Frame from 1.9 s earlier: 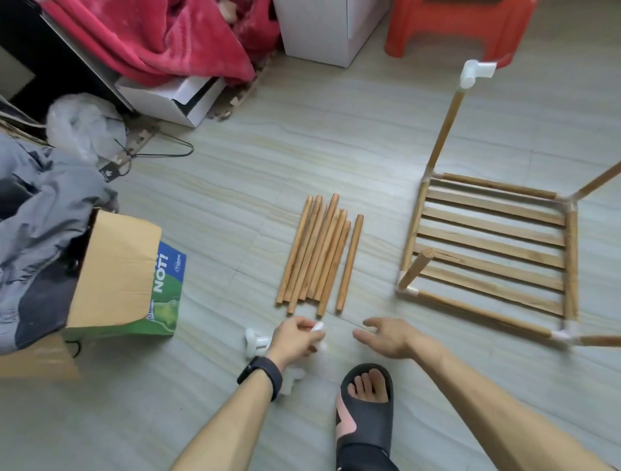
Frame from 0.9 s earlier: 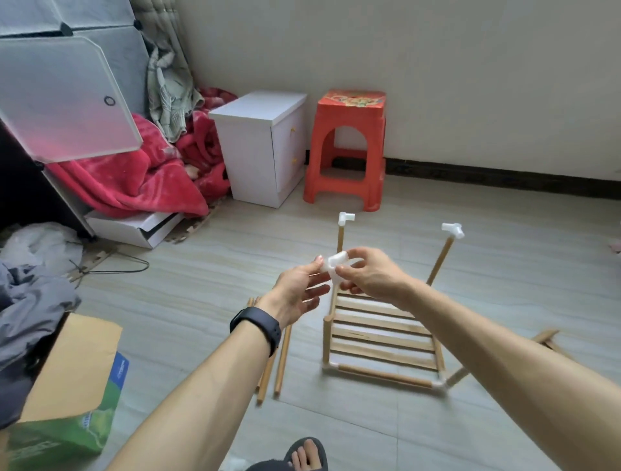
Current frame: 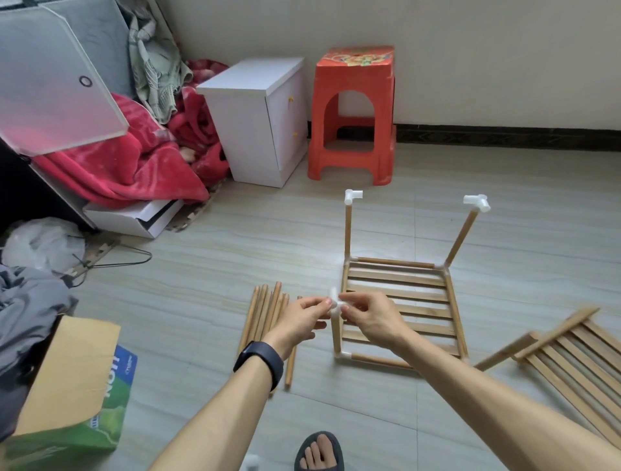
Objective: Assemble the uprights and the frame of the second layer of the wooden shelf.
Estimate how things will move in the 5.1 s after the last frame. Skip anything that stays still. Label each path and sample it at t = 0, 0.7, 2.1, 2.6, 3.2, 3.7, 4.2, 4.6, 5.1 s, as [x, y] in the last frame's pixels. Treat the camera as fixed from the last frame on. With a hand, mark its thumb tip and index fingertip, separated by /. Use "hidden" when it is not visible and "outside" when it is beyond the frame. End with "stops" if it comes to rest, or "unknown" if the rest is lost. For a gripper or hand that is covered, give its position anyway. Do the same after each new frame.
white plastic corner connector: hidden hidden [251, 432] [323, 265] [606, 274] [568, 317] [528, 322] stops
left hand: [333, 296]/[337, 301] [335, 306]/[340, 309] [250, 430]/[251, 426] [309, 258]/[314, 267] [594, 267]/[573, 289] [569, 309]/[556, 306] [470, 298]/[458, 295] [381, 301]/[372, 290] [356, 293]/[352, 296]
right hand: [341, 306]/[340, 296] [342, 315]/[343, 308] [305, 402]/[312, 396] [324, 298]/[330, 277] outside/[617, 267] [584, 308]/[586, 294] [539, 322]/[534, 314] [537, 320]/[524, 327] [511, 327]/[517, 305]

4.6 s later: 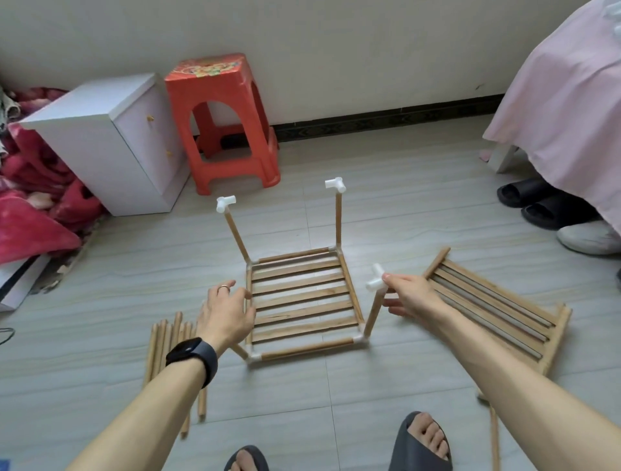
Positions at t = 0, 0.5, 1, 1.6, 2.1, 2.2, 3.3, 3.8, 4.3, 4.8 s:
white plastic corner connector: [377, 280] [376, 279] [377, 288] [370, 287] [366, 294] [374, 284] [370, 293] [369, 297] [373, 294] [376, 296]
left hand: [254, 302]/[249, 293] [232, 301]/[231, 305] [227, 306]/[230, 309] [236, 298]/[234, 289] [227, 295]/[227, 288] [220, 295]/[217, 289] [221, 312]/[231, 321] stops
right hand: [383, 276]/[377, 285] [361, 289]/[366, 269] [361, 295]/[365, 278] [369, 255]/[362, 282] [370, 265]/[357, 294] [377, 256]/[364, 288] [364, 247]/[353, 288] [362, 290]/[360, 307] [371, 297]/[361, 300] [364, 281]/[365, 299]

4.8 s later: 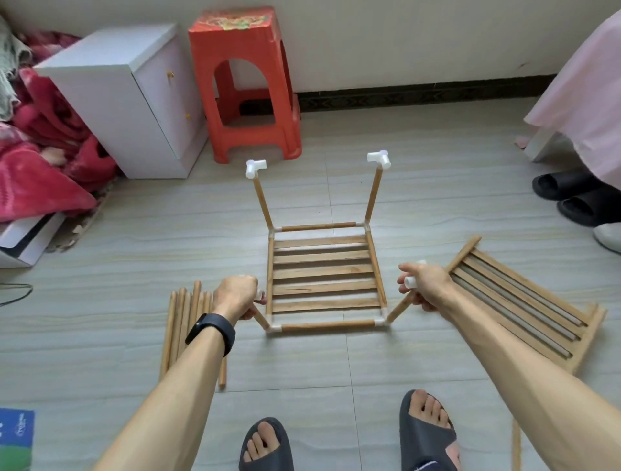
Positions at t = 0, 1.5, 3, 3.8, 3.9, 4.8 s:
white plastic corner connector: [412, 281] [432, 273] stops
round wooden rod: hidden [193, 334] [359, 271] [372, 294] [375, 289] [351, 298]
left hand: [249, 287]/[260, 294] [208, 364]/[203, 359] [268, 282]/[258, 249] [251, 278]/[259, 299] [251, 280]/[258, 297] [252, 278]/[255, 302]
right hand: [401, 265]/[400, 283] [317, 329]/[318, 317] [357, 258]/[346, 271] [370, 285]/[359, 294] [374, 280]/[364, 288] [355, 285]/[342, 301]

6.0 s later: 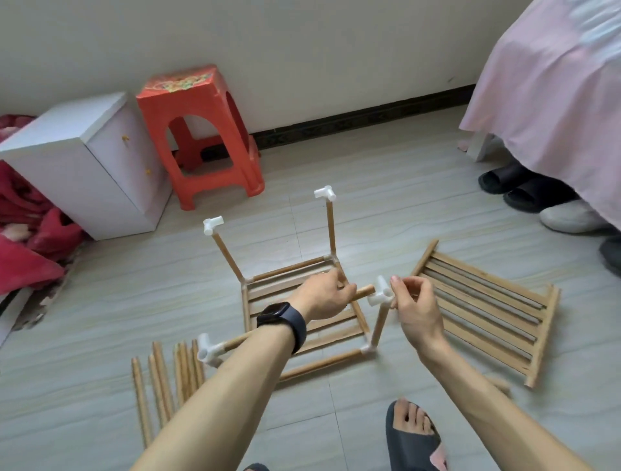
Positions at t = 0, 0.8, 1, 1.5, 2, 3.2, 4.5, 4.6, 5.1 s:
white plastic corner connector: [209, 351] [209, 351] [209, 351] [206, 350] [214, 348] [232, 341] [319, 197] stops
white plastic corner connector: [381, 293] [382, 304] [380, 303] [385, 300] [378, 300] [204, 227] stops
round wooden rod: [296, 318] [296, 330] [296, 327] [306, 321] [305, 325] [307, 317] [262, 210] stops
left hand: [356, 283]/[345, 279] [376, 301]/[377, 313] [372, 302]/[359, 311] [198, 312]/[208, 320] [217, 303]/[228, 305] [220, 332]/[231, 328] [266, 332]/[267, 311] [223, 323]/[214, 299] [214, 331]/[221, 322]
right hand: [393, 274]/[397, 281] [387, 279]/[369, 301] [387, 277]/[366, 301] [375, 284]/[367, 288] [357, 259]/[347, 276] [327, 319]/[346, 319] [307, 331]/[321, 299] [321, 335]/[328, 306] [346, 289]/[349, 277]

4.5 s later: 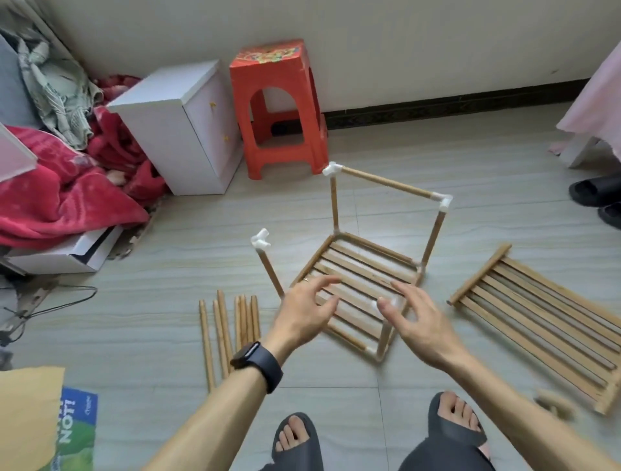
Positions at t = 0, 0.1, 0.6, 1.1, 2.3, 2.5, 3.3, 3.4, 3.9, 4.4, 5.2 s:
round wooden rod: [207, 345] [207, 345] [207, 345] [207, 345] [205, 339] [206, 334] [429, 271] [438, 281] [382, 310] [375, 310] [368, 306]
left hand: [340, 295]/[341, 277] [299, 281]/[292, 258] [285, 288]/[290, 282] [292, 305]/[298, 296] [208, 383]/[203, 379] [208, 374]/[205, 376] [305, 271]/[299, 258] [289, 272]/[284, 276] [288, 288]/[291, 290] [285, 295]/[292, 294] [359, 280]/[348, 279]
right hand: [382, 301]/[392, 277] [391, 309]/[397, 284] [415, 272]/[419, 263] [427, 287]/[428, 275] [258, 305]/[256, 302] [256, 310]/[255, 305] [423, 256]/[412, 268] [433, 266]/[423, 277] [384, 301]/[375, 311] [373, 299]/[364, 311] [464, 308]/[453, 328]

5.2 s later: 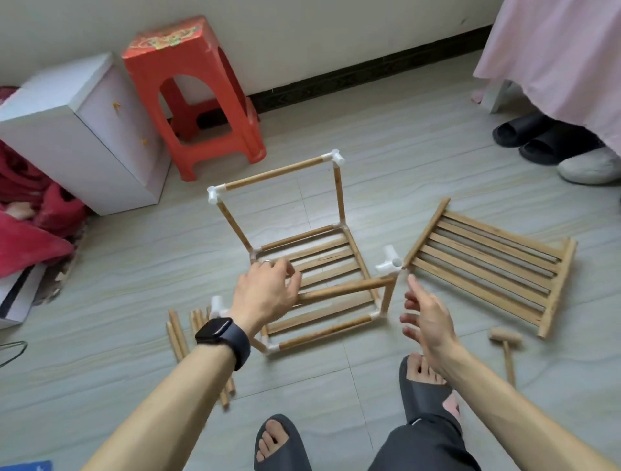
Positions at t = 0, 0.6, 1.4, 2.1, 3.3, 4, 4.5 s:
slatted wooden shelf frame with uprights: [310, 282] [310, 282] [310, 282] [310, 282] [309, 281] [289, 293] [287, 296]
round wooden rod: [275, 173] [275, 173] [275, 173] [275, 173] [275, 173] [275, 173] [187, 262]
round wooden rod: [315, 295] [305, 288] [305, 288] [305, 289] [297, 286] [327, 244] [333, 219]
left hand: [301, 270]/[292, 271] [380, 269]/[361, 274] [276, 254]/[267, 257] [226, 264]/[241, 277] [254, 304]/[249, 318] [250, 277]/[244, 261] [190, 295]/[195, 302]
right hand: [407, 275]/[403, 296] [389, 242]/[383, 272] [384, 244]/[378, 265] [360, 228]/[352, 237] [314, 266]/[359, 279] [316, 289]/[349, 253] [353, 258]/[348, 248]

